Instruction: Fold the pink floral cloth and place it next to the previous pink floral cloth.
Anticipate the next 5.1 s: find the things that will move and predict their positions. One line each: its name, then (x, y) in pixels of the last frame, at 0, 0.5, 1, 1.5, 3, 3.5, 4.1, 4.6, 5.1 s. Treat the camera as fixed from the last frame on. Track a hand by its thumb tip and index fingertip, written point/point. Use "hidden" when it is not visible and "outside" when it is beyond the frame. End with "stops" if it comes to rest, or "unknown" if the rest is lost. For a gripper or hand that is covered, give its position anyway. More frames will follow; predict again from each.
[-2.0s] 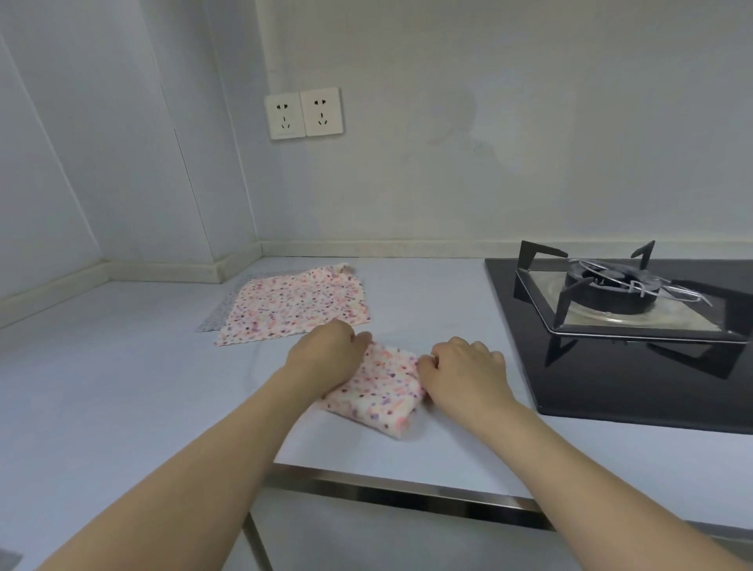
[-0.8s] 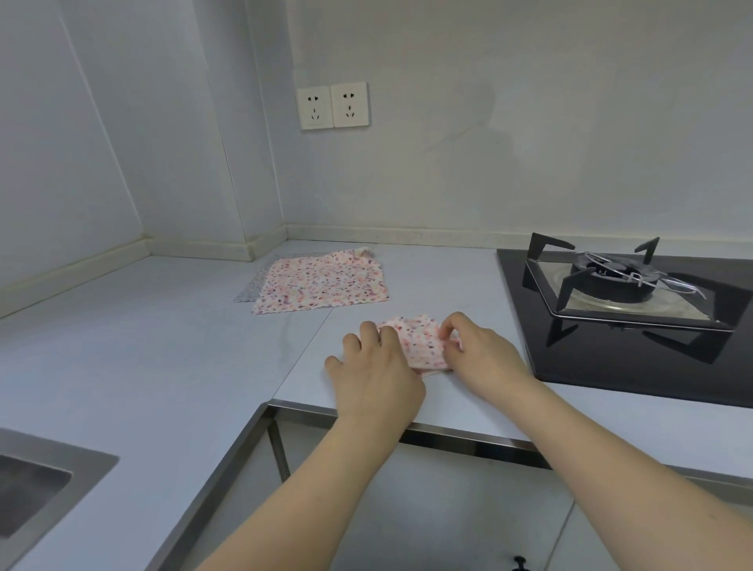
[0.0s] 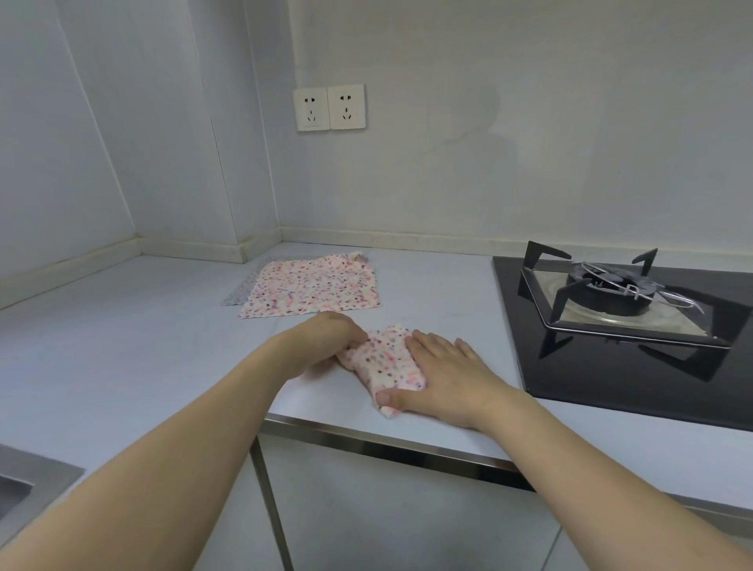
pink floral cloth: (386, 364) (392, 368) (405, 372) (465, 326) outside outside outside outside outside
left hand: (366, 340)/(362, 345) (362, 337)/(344, 336) (362, 342)/(358, 344) (416, 273)/(418, 300) outside outside outside outside outside
right hand: (381, 395)/(405, 332) (406, 351)/(431, 325) (431, 353)/(430, 336) (487, 286)/(471, 287) outside outside outside outside outside

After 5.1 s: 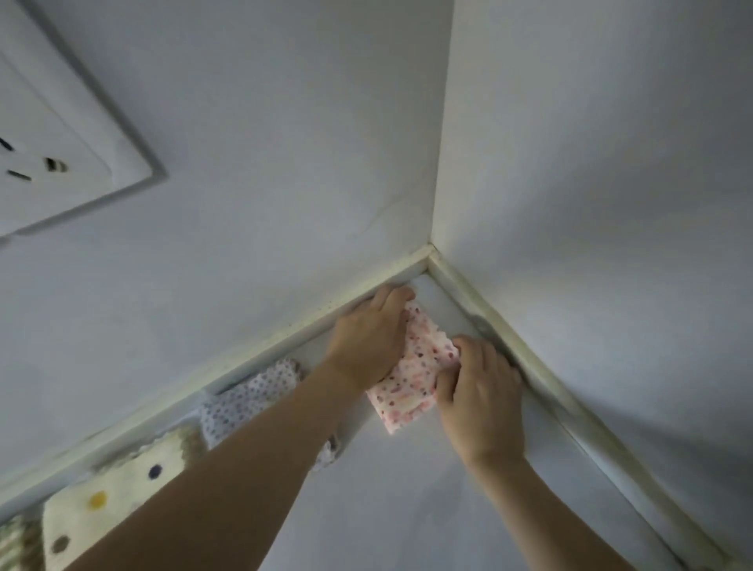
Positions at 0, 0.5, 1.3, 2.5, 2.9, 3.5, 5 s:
pink floral cloth: (412, 365) (409, 371) outside hidden hidden hidden hidden
left hand: (403, 313)/(411, 297) (399, 315)/(413, 287) outside unknown
right hand: (455, 370)/(456, 352) (454, 364)/(454, 342) outside unknown

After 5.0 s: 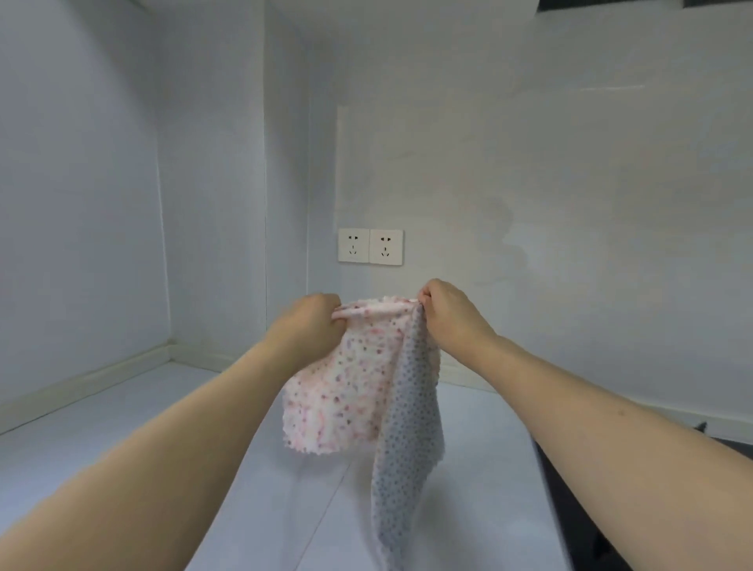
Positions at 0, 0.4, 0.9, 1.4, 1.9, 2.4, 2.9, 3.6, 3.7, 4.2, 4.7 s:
pink floral cloth: (353, 374) (386, 365) (417, 364) (417, 464) (404, 477) (408, 512) (406, 510) (407, 512) (414, 510) (418, 524) (409, 530)
gray polka-dotted cloth: (408, 436) (368, 439) stops
left hand: (336, 312)/(328, 324) (338, 359)/(334, 358) (357, 314)/(350, 309) (358, 361)/(359, 361) (349, 408)/(351, 430) (348, 544)/(359, 539) (340, 525)/(344, 529) (351, 483)/(346, 495) (349, 473)/(346, 485) (357, 495)/(341, 506) (340, 489)/(327, 514)
right hand: (431, 297)/(423, 306) (424, 349)/(414, 342) (476, 290)/(480, 306) (508, 352)/(520, 365) (476, 426)/(460, 434) (490, 538)/(478, 534) outside/(453, 543) (478, 525)/(486, 532) (496, 500)/(494, 513) (513, 490)/(495, 485) (483, 478)/(466, 480)

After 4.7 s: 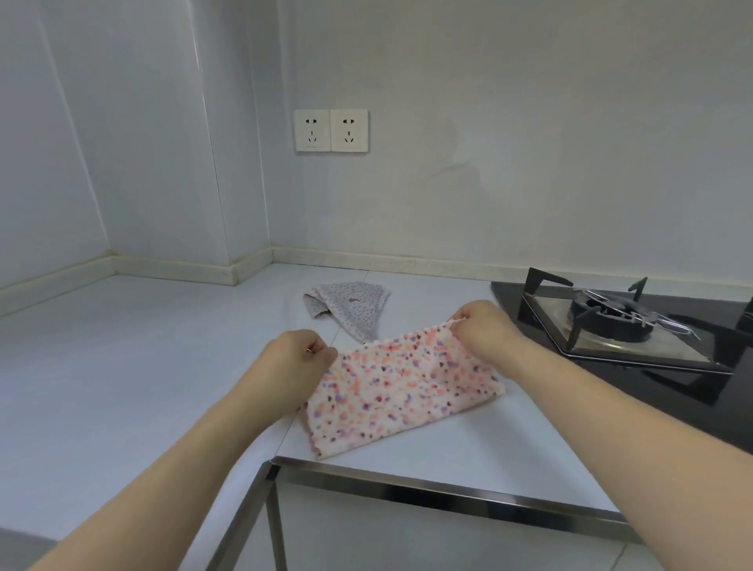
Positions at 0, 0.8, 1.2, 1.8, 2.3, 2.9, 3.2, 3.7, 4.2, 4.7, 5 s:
pink floral cloth: (398, 386) (377, 381) (375, 389) (370, 387) (374, 374) (387, 406) (389, 403) (410, 390) (407, 392) (395, 390) (416, 380)
left hand: (332, 347)/(321, 370) (378, 404)/(354, 363) (353, 378)/(340, 340) (300, 369)/(302, 372) (282, 364)/(291, 369) (296, 442)/(304, 437) (355, 359)/(348, 377) (388, 339)/(376, 353) (388, 339)/(379, 355) (368, 338)/(348, 344) (451, 407)/(422, 403)
right hand: (467, 328)/(451, 335) (403, 363)/(405, 338) (399, 363)/(398, 334) (398, 362)/(395, 328) (315, 452)/(320, 426) (360, 455)/(366, 462) (434, 385)/(427, 402) (448, 359)/(459, 381) (444, 359)/(447, 367) (446, 370)/(463, 390) (448, 375)/(463, 391)

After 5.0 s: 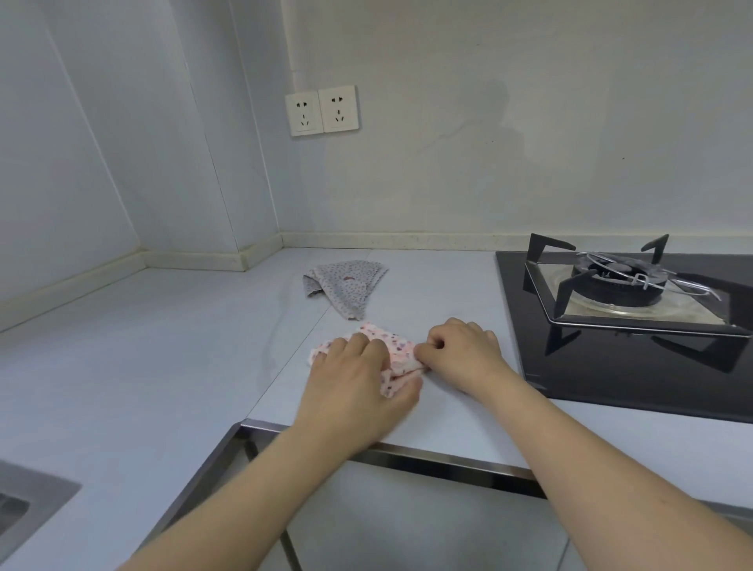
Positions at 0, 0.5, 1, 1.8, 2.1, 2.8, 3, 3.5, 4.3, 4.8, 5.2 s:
pink floral cloth: (382, 351) (372, 355) (378, 361) (390, 369) (395, 364) (394, 363) (394, 363) (393, 365) outside outside outside
left hand: (408, 376)/(383, 372) (381, 394)/(374, 375) (391, 404)/(377, 381) (363, 351)/(353, 345) (375, 327)/(365, 308) (374, 333)/(371, 320) (372, 333)/(370, 319) (372, 333)/(371, 320) outside/(751, 40) outside outside
right hand: (421, 346)/(434, 361) (417, 348)/(433, 363) (423, 346)/(435, 363) (413, 331)/(432, 341) (421, 328)/(423, 318) (429, 337)/(417, 322) (429, 338)/(417, 322) (428, 343)/(414, 328) outside outside outside

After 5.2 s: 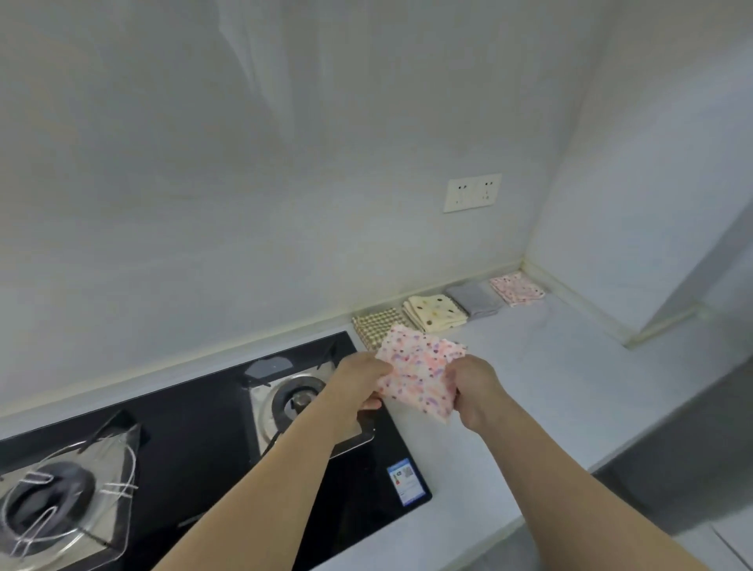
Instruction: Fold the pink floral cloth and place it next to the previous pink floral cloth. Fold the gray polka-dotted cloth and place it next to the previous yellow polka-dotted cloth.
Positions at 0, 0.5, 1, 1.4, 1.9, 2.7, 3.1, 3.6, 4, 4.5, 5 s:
pink floral cloth: (418, 370) (507, 298) (523, 279) (518, 285) (518, 285) hidden hidden hidden hidden hidden hidden
left hand: (389, 367)/(387, 364) (481, 284)/(487, 282) (505, 262)/(507, 261) (507, 284)/(501, 279) (444, 311)/(439, 297) (13, 514)/(18, 481) outside outside outside outside unknown
right hand: (449, 374)/(437, 366) (535, 307)/(526, 300) (543, 289)/(538, 286) (545, 293)/(551, 288) (482, 311)/(477, 295) (115, 471)/(111, 433) outside outside outside outside unknown

